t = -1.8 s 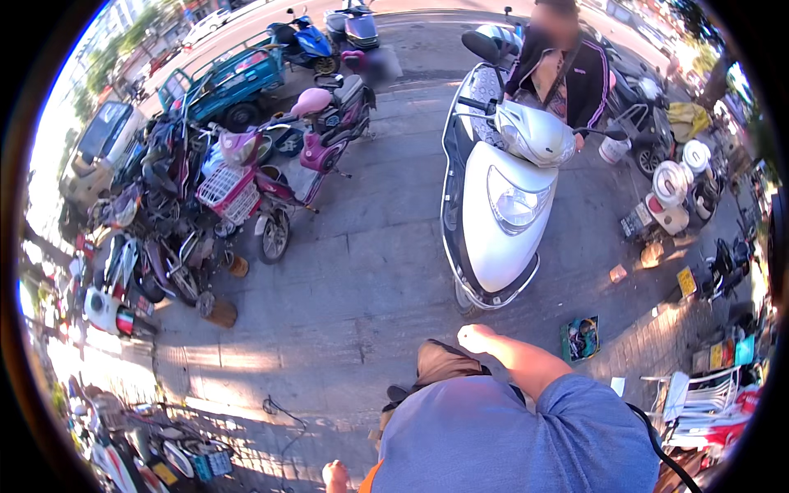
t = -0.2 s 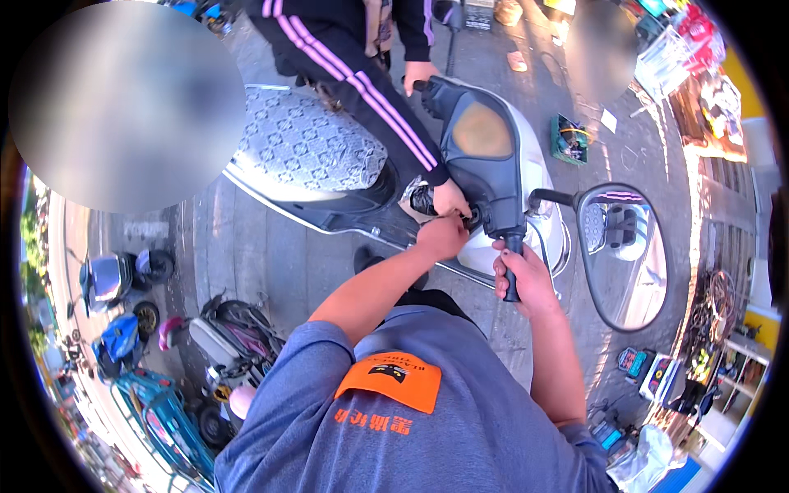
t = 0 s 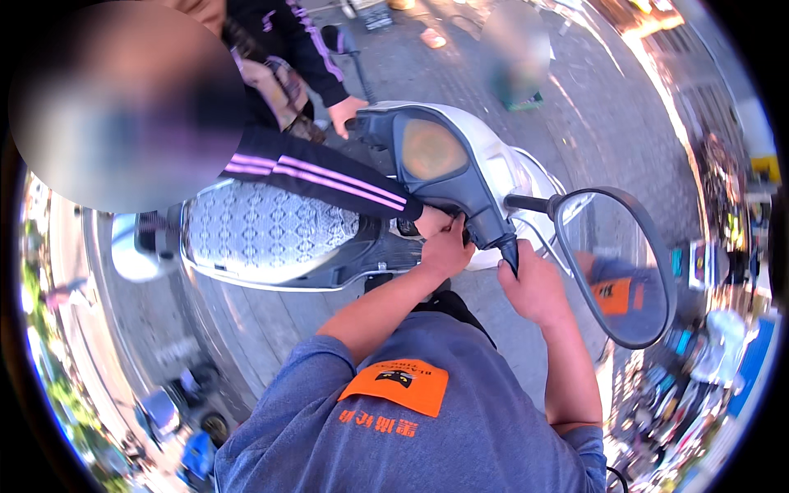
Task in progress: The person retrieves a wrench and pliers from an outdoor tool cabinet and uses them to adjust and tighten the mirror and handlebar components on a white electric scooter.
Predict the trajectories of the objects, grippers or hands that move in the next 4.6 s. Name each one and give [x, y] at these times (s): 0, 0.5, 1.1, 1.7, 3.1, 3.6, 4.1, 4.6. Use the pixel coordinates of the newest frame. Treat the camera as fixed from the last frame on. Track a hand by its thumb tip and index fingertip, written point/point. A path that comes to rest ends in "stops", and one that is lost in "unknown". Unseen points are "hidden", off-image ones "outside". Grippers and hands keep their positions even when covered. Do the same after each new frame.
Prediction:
white electric scooter: [394, 210] [398, 209] [383, 202] [377, 201] [379, 196] [382, 196] [384, 192] [387, 186]
left hand: [468, 241]/[457, 214] [455, 234]/[445, 221] [463, 234]/[453, 228] [462, 242]/[460, 224] [404, 237]/[405, 229] [483, 253]/[473, 247] [482, 257]/[470, 249] [389, 121]/[394, 127]
right hand: [505, 262]/[515, 249] [503, 264]/[519, 260] [504, 263]/[519, 263] [508, 264]/[521, 261] [512, 264]/[543, 243] stops

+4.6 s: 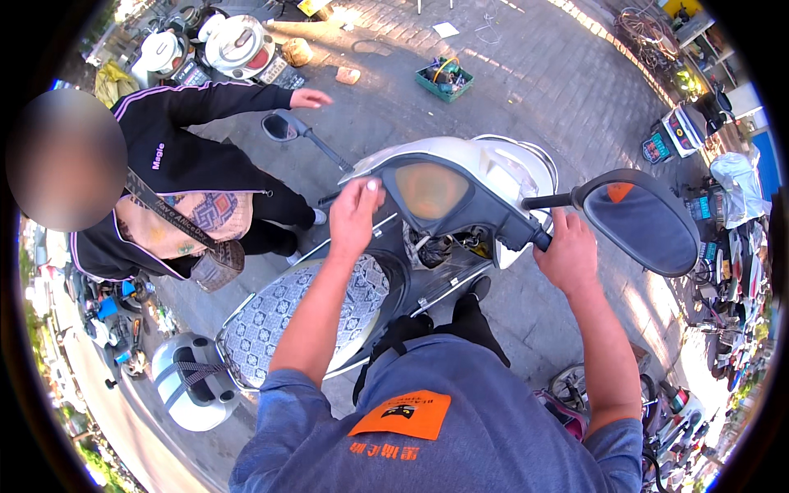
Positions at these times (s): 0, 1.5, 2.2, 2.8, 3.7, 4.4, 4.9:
white electric scooter: [401, 240] [421, 230] [462, 227] [386, 201] [386, 201] hidden hidden
left hand: [373, 184]/[379, 186] [450, 145]/[441, 135] [423, 136]/[419, 131] [496, 259]/[490, 253] [578, 177]/[575, 177] [618, 107]/[613, 111] [605, 7]/[605, 8]
right hand: [544, 245]/[557, 209] [516, 257]/[543, 232] [519, 257]/[535, 223] [601, 323]/[600, 311] [649, 285]/[646, 293] [663, 113]/[660, 115] [668, 84]/[665, 86]

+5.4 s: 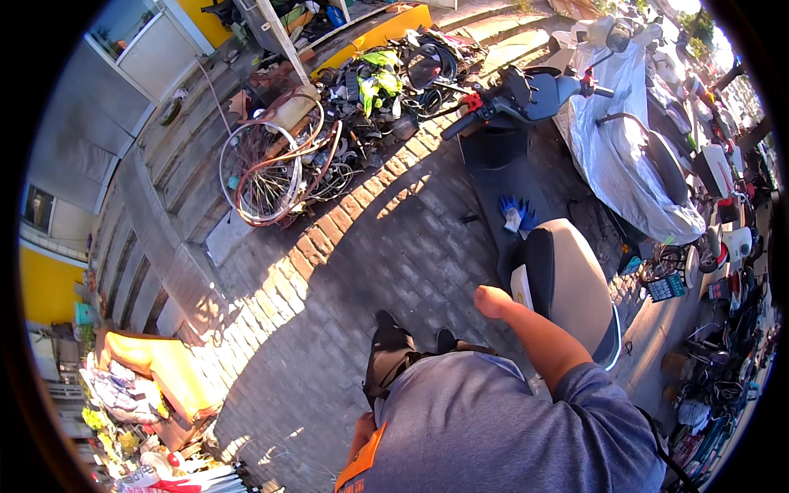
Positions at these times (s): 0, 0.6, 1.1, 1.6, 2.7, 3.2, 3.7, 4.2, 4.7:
left hand: [382, 414]/[381, 414] [272, 204]/[270, 209] [374, 77]/[373, 80] outside outside stops
right hand: [478, 304]/[479, 305] [367, 122]/[363, 106] [411, 69]/[426, 60] [446, 68]/[452, 67] outside outside outside outside outside

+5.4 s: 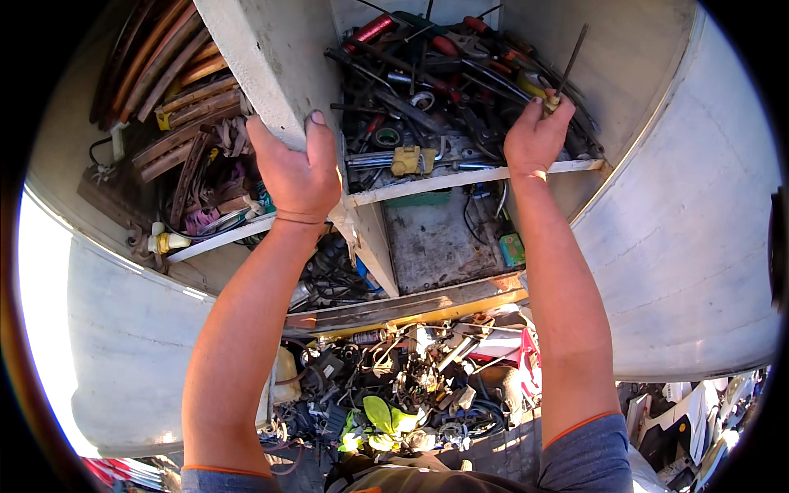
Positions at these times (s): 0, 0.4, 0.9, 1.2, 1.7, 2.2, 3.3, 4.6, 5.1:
yellow-handled screwdriver: [554, 97] [555, 99] [541, 101] [538, 100] [521, 99] [474, 45] [670, 226] hidden hidden
green-handled adjustable wrench: hidden hidden hidden hidden hidden hidden [557, 90] hidden outside
left hand: [315, 116]/[285, 107] [312, 116]/[283, 109] [315, 119]/[285, 106] [317, 118]/[285, 104] [319, 124]/[289, 107] [322, 130]/[287, 109] [332, 116]/[302, 106] outside/[307, 491] outside
right hand: [536, 98]/[549, 91] [537, 100]/[549, 93] [525, 99]/[534, 96] [523, 99]/[533, 96] [512, 94]/[521, 94] [467, 50]/[486, 46] [646, 181]/[657, 177] [377, 477]/[385, 470] [300, 469]/[306, 459]

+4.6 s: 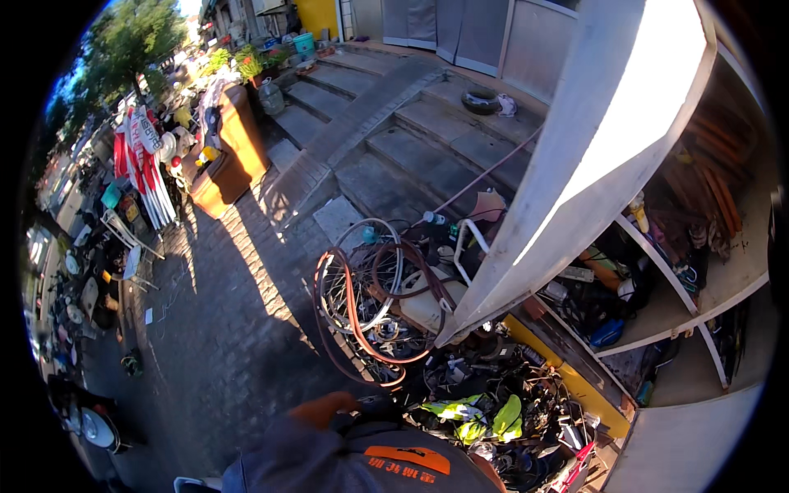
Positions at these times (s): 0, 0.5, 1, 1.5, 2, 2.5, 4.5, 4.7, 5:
green-handled adjustable wrench: hidden [345, 408] [326, 423] [273, 384] [210, 359] [206, 320] [98, 348] [93, 358] [87, 365]
left hand: [361, 414]/[359, 411] [346, 421]/[342, 423] [329, 434]/[327, 437] [276, 385]/[276, 388] [210, 357]/[215, 356] [198, 339]/[206, 342] [127, 412]/[132, 415] [104, 416]/[107, 417] [114, 415]/[116, 414]
right hand: [461, 456]/[465, 455] [429, 405]/[436, 400] [396, 405]/[401, 395] [359, 375]/[366, 365] [218, 353]/[217, 344] [218, 311]/[221, 308] [98, 347]/[99, 345] [93, 356]/[94, 355] [87, 364]/[88, 363]

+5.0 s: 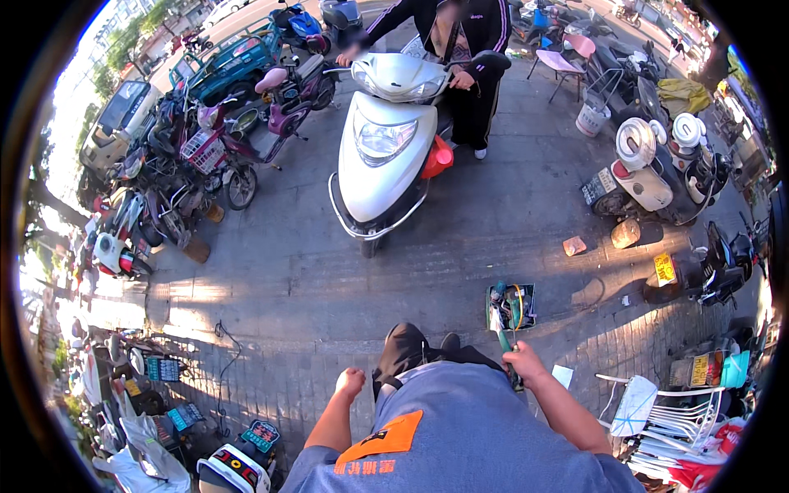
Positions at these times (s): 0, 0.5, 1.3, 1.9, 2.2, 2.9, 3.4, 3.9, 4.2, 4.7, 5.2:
white electric scooter: [385, 142] [385, 142] [385, 142] [395, 119] [403, 107] [432, 86] [430, 90] [421, 92] [418, 92] [421, 50] [421, 50]
yellow-handled screwdriver: hidden [509, 230] hidden hidden hidden hidden hidden hidden [491, 75] hidden hidden
green-handled adjustable wrench: [504, 341] [499, 231] [545, 171] [562, 171] [560, 155] [550, 122] [551, 121] [522, 104] [495, 76] [470, 63] [483, 69]
left hand: [362, 372]/[366, 375] [362, 257]/[361, 263] [470, 113]/[477, 120] [452, 95]/[457, 105] [455, 98]/[464, 100] [450, 79]/[460, 88] [438, 85]/[445, 96] [418, 92]/[428, 103] [423, 95]/[422, 110] [481, 63]/[461, 56] [487, 74]/[482, 79]
right hand: [502, 359]/[507, 353] [501, 245]/[503, 242] [548, 177]/[550, 178] [563, 173]/[566, 180] [559, 158]/[562, 165] [553, 125]/[553, 131] [556, 124]/[556, 129] [531, 107]/[527, 110] [510, 78]/[503, 80] [481, 55]/[474, 61] [482, 57]/[475, 63]

